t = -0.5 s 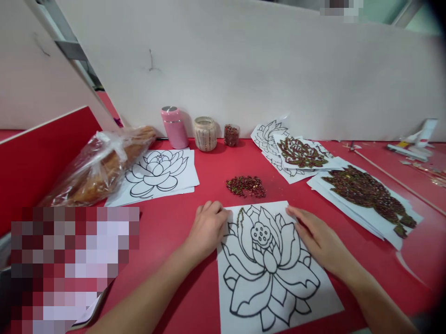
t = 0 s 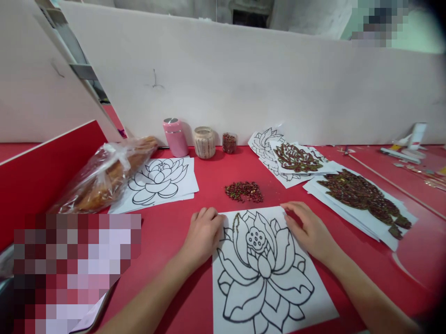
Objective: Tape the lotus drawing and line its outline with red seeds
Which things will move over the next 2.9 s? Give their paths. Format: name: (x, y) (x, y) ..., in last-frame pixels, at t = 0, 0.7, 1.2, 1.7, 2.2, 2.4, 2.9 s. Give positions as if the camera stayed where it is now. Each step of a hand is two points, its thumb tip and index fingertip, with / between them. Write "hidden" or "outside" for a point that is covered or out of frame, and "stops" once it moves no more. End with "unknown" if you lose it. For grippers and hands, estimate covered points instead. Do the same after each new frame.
small red seed: hidden hidden (250, 187) (242, 224) (239, 231) stops
right hand: (288, 217)/(281, 207) (245, 193)/(244, 196) (251, 187)/(250, 190) (246, 226)/(244, 231) (243, 233)/(242, 236) stops

